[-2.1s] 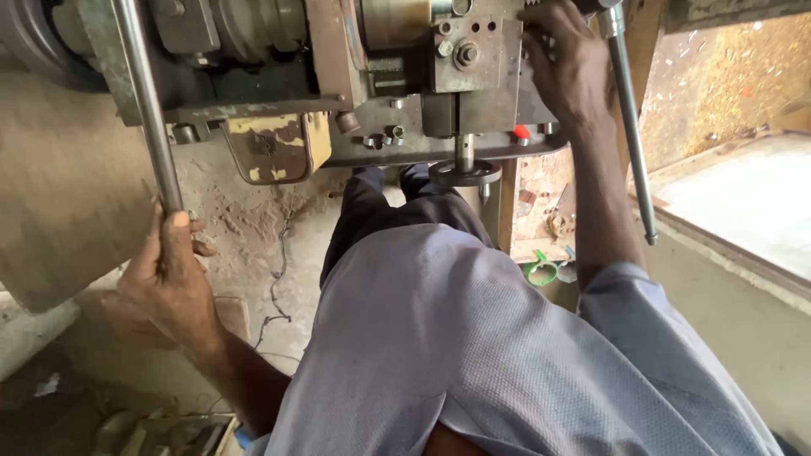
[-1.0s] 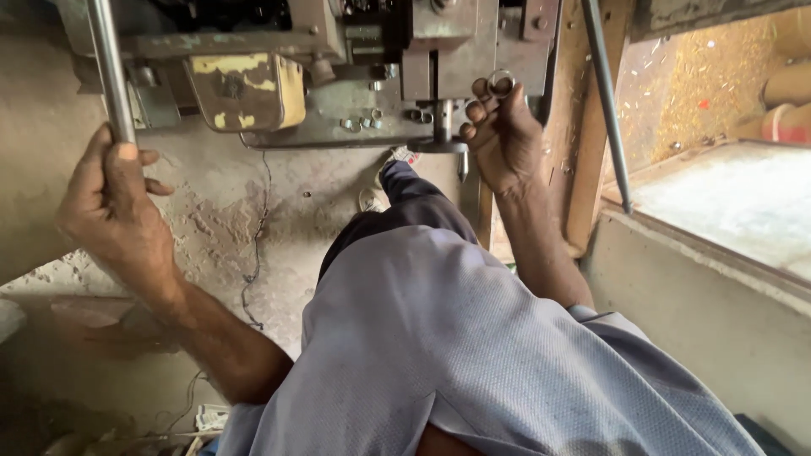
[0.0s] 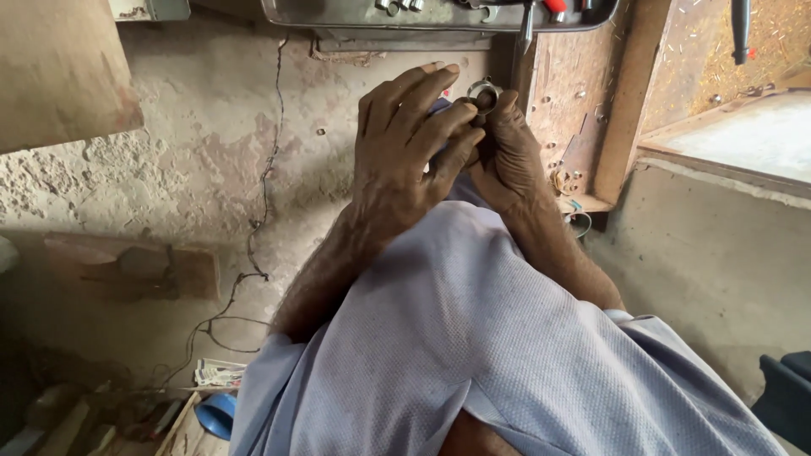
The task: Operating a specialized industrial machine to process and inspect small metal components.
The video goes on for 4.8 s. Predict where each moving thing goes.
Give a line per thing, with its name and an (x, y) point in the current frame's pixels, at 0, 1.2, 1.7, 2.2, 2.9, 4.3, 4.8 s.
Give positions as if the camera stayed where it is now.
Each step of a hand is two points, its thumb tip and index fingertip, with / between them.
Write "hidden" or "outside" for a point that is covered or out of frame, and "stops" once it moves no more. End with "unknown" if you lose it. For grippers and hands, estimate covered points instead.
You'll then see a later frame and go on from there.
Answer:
small metal ring: (484, 98) (447, 50) (409, 41) outside outside hidden hidden
orange-handled hand tool: (553, 5) (553, 5) (524, 9) (558, 28) outside outside outside
left hand: (481, 139)/(466, 104) (425, 53)/(431, 53) (407, 63)/(398, 21) outside outside outside outside
right hand: (513, 97)/(486, 101) (512, 53)/(522, 45) (515, 23)/(531, 3) (539, 76)/(537, 72) outside outside (557, 1)/outside

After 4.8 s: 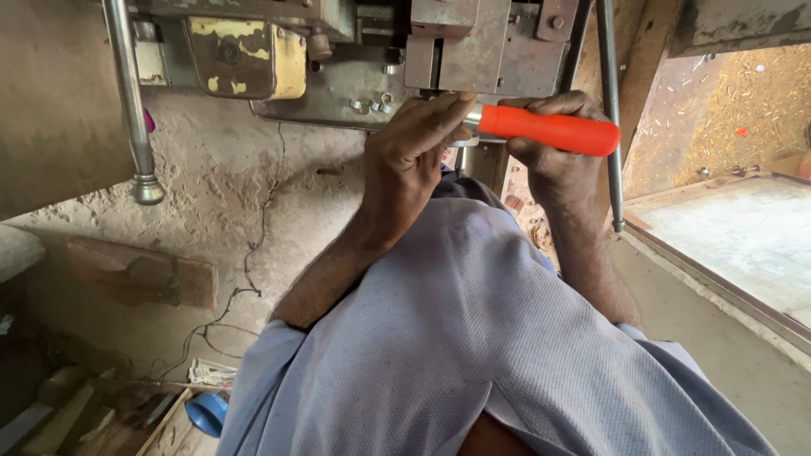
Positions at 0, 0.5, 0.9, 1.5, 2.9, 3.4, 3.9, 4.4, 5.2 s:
orange-handled hand tool: (535, 128) (529, 127) (522, 113) (483, 160) (456, 171) (444, 184) (447, 187) stops
left hand: (457, 124)/(474, 95) (456, 135)/(465, 102) (457, 148)/(448, 79) (456, 175)/(450, 144) (447, 192)/(433, 156) (438, 204)/(431, 171) (440, 208)/(438, 175) (439, 209)/(441, 184) (437, 210)/(436, 186)
right hand: (513, 145)/(535, 115) (513, 148)/(531, 113) (512, 132)/(521, 101) (507, 171)/(487, 149) (461, 189)/(458, 151) (453, 206)/(445, 165) (450, 209)/(450, 167) (448, 209)/(446, 171) (445, 213)/(451, 177)

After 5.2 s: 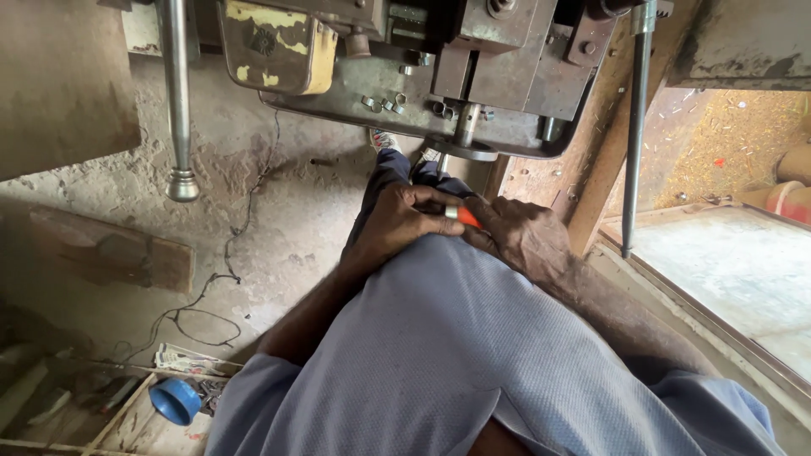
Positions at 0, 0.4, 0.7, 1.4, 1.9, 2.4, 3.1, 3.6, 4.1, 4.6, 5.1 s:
long steel lever with knob end: (176, 79) (176, 79) (176, 79) (176, 79) (190, 5) outside (232, 4) (215, 13) (230, 27) (211, 30) (190, 66)
orange-handled hand tool: (466, 217) (538, 181) (527, 152) (505, 126) stops
left hand: (457, 234)/(456, 209) (401, 180)/(398, 159) (394, 118)/(393, 127) (171, 163)/(198, 164) (143, 118)/(157, 87) (258, 115)/(236, 105) (279, 117)/(257, 101) (267, 108)/(250, 98) (274, 111)/(257, 100) (267, 111)/(258, 97) (253, 116)/(252, 116)
right hand: (464, 237)/(471, 201) (523, 176)/(531, 180) (522, 147)/(522, 145) (599, 42)/(612, 8) outside outside outside outside unknown

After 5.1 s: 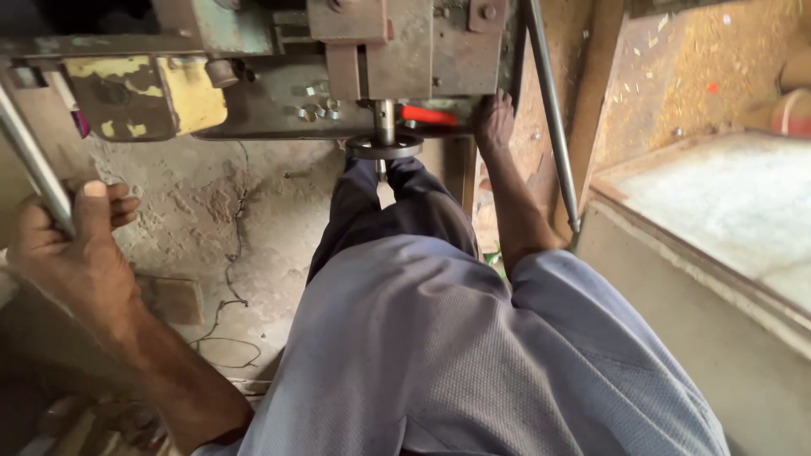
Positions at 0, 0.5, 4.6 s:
long steel lever with knob end: (23, 146) (72, 122) (4, 100)
left hand: (86, 189)/(84, 189) (120, 180)/(110, 176) (89, 242)/(69, 240)
right hand: (484, 100)/(488, 93) (490, 84)/(487, 94) unknown

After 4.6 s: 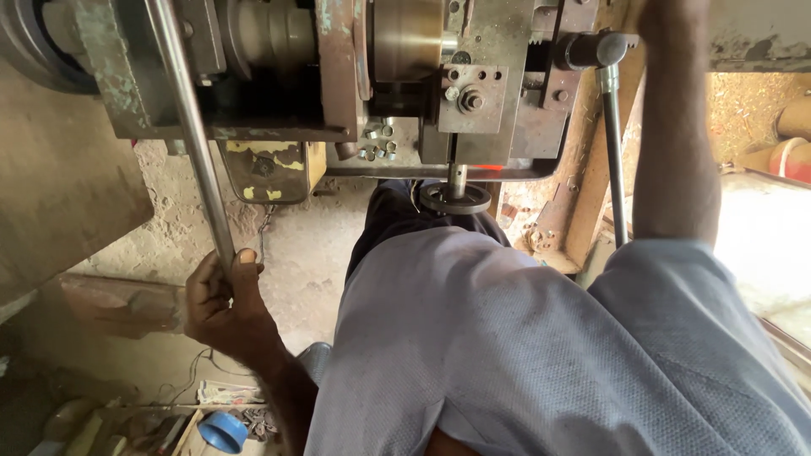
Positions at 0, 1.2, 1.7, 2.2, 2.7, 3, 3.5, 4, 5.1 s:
long steel lever with knob end: (193, 127) (199, 200) (234, 262) (260, 237) (204, 212) (191, 185) (118, 155) (96, 152) (60, 105)
lathe handwheel: (455, 198) (455, 198) (455, 198) (455, 198) (455, 198) (453, 223) (447, 221) (455, 214) (445, 198)
left hand: (244, 253)/(226, 251) (229, 258)/(213, 253) (248, 279)/(220, 275) (294, 273)/(219, 279) (276, 308)/(213, 263) (252, 300)/(207, 263) (51, 311)/(52, 283) (14, 354)/outside outside

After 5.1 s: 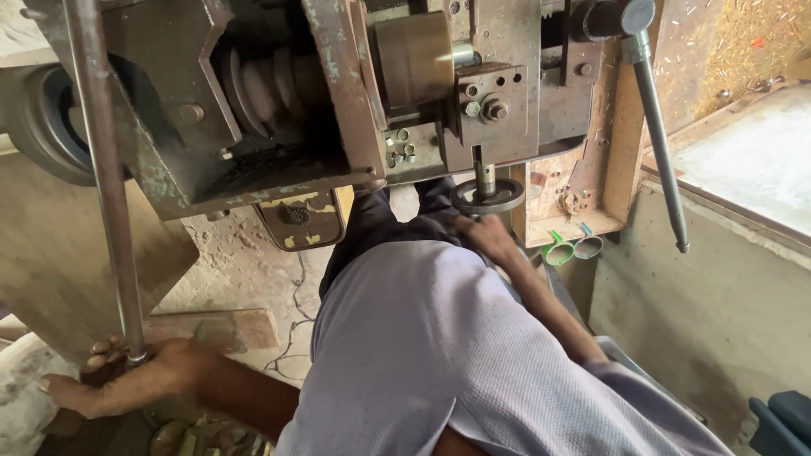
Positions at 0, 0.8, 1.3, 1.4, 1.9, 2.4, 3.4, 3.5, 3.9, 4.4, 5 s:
long steel lever with knob end: (109, 177) (109, 177) (115, 180) (114, 179) (114, 180) (112, 184) (112, 188) (107, 185) (110, 189) (120, 193) (111, 188)
left hand: (61, 395)/(43, 377) (67, 401)/(42, 377) (86, 395)/(49, 377) (71, 398)/(48, 373) (75, 398)/(48, 373) (67, 397)/(47, 375) (62, 399)/(43, 371) (63, 399)/(42, 371) (92, 391)/(51, 380) (144, 344)/(70, 389) (133, 349)/(53, 381)
right hand: (457, 221)/(454, 225) (516, 208)/(507, 211) (465, 216)/(462, 231) (482, 210)/(471, 225) (541, 202)/(502, 216) (550, 196)/(518, 224) (468, 207)/(466, 218) (459, 207)/(461, 203) (465, 215)/(456, 221) (466, 204)/(467, 208) (464, 222)/(461, 221)

